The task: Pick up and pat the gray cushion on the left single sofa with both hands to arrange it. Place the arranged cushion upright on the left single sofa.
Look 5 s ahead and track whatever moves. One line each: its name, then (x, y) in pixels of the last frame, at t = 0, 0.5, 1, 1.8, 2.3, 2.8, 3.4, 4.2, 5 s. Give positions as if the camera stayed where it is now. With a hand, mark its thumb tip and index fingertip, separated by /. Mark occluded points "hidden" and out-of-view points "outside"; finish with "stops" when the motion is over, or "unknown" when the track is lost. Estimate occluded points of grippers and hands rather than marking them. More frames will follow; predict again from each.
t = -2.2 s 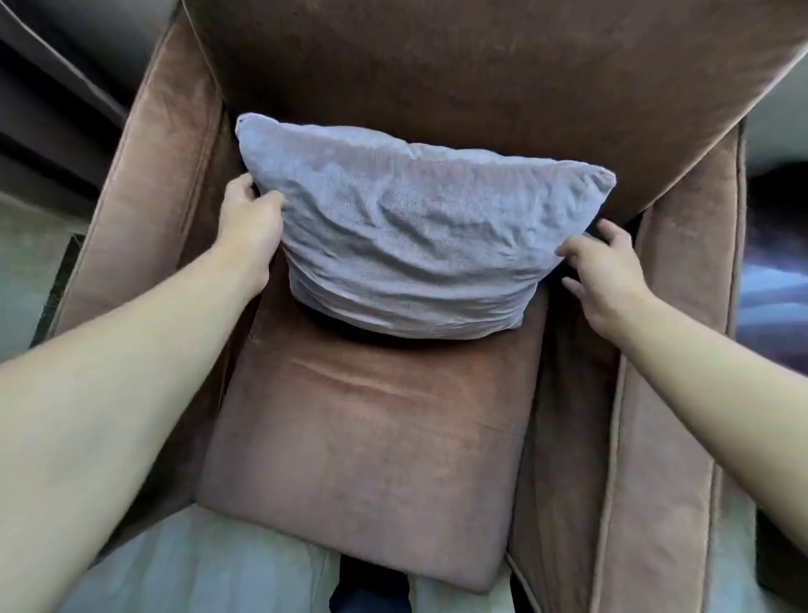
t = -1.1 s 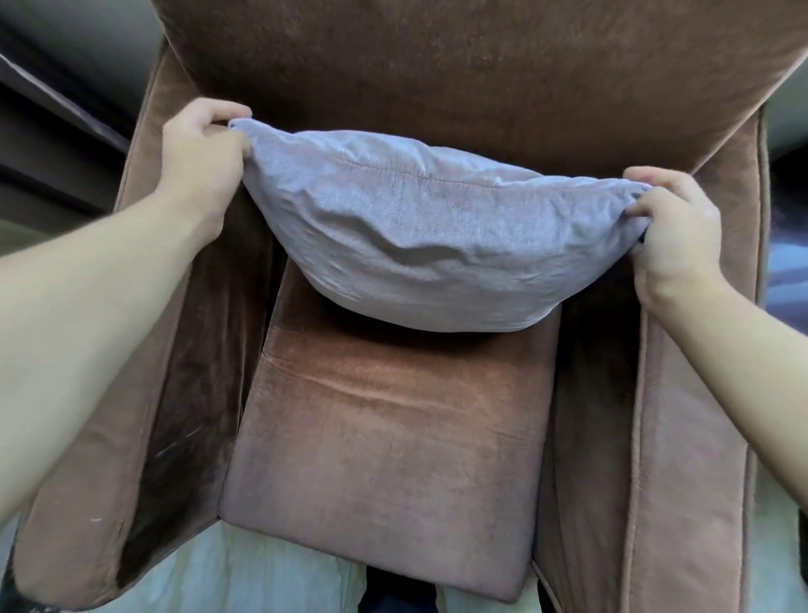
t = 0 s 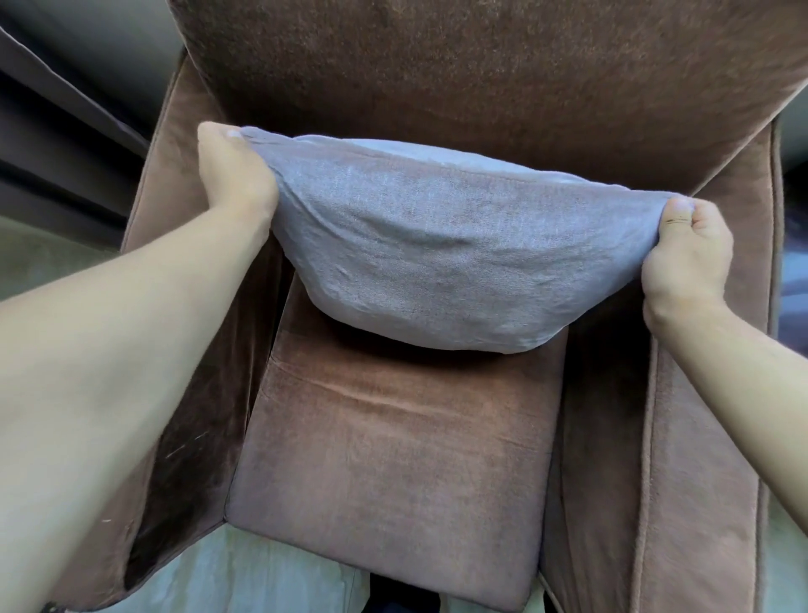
wrinkled gray velvet cushion: (452, 240) (448, 246) (442, 258) (449, 260) (451, 244) (451, 244) (462, 255) (427, 246) (438, 240)
left hand: (232, 134)/(240, 134) (346, 171)/(324, 137) (392, 183)/(378, 179) (317, 145)/(307, 138) (366, 348)/(387, 361) (306, 365)/(297, 373) (316, 306)/(314, 305) (315, 333)/(324, 332) (398, 377)/(387, 373)
right hand: (678, 201)/(656, 204) (589, 194)/(598, 191) (489, 199)/(499, 192) (577, 169)/(577, 186) (464, 367)/(450, 366) (559, 352)/(562, 371) (537, 350)/(550, 334) (307, 285)/(317, 270) (378, 329)/(355, 304)

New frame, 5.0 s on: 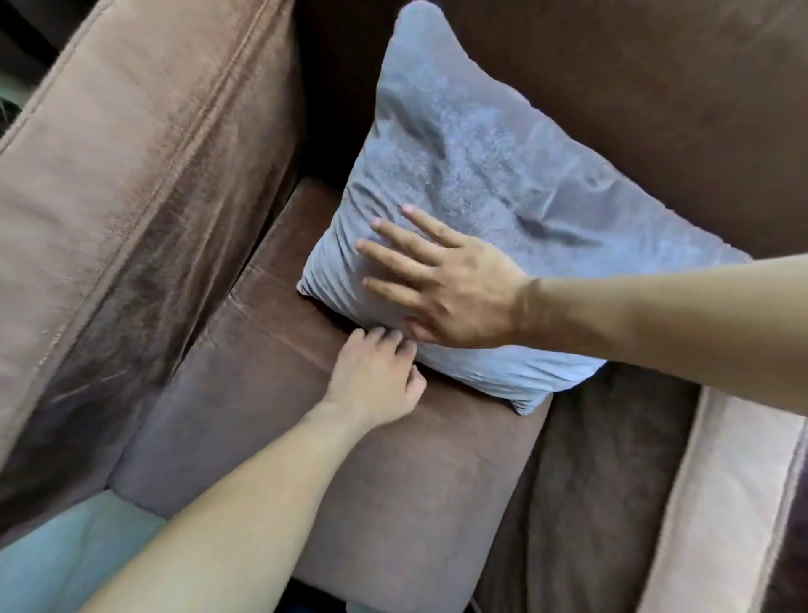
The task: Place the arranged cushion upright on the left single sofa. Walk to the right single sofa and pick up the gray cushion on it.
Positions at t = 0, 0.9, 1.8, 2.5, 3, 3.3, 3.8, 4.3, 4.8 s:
wrinkled gray velvet cushion: (499, 221) (461, 229) (461, 229) (461, 229) (461, 229) (461, 229) hidden hidden hidden
left hand: (403, 366)/(389, 358) (498, 456)/(490, 401) (626, 510)/(569, 461) outside outside outside outside outside outside
right hand: (414, 306)/(389, 265) (743, 350)/(726, 305) outside/(800, 429) outside outside outside outside outside outside

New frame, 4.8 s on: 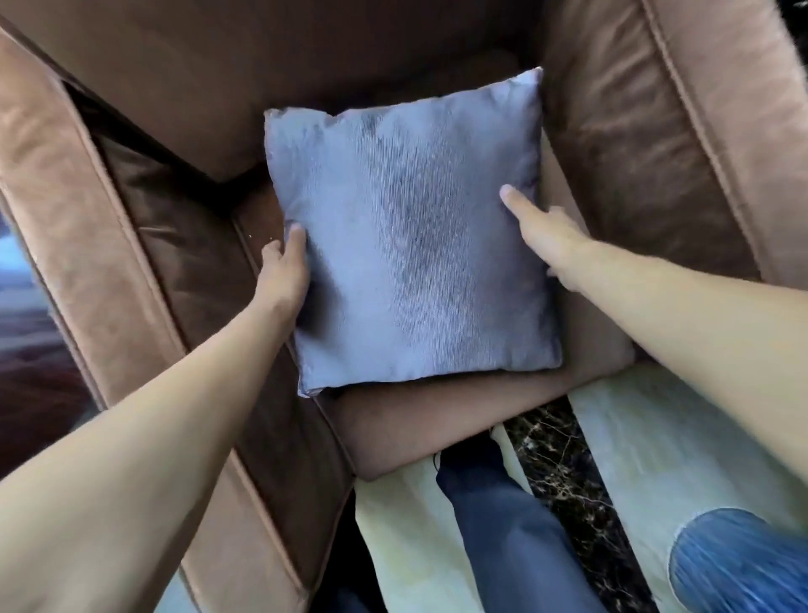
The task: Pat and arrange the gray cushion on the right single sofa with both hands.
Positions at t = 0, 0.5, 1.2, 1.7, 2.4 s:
smooth gray square cushion: (417, 238) (391, 218) (361, 28) (328, 22) (330, 5)
left hand: (301, 223)/(300, 255) (280, 281)/(287, 248) (258, 157)/(212, 94) (205, 156)/(164, 84) outside
right hand: (498, 187)/(542, 214) (491, 183)/(507, 184) (506, 70)/outside (509, 45)/outside outside

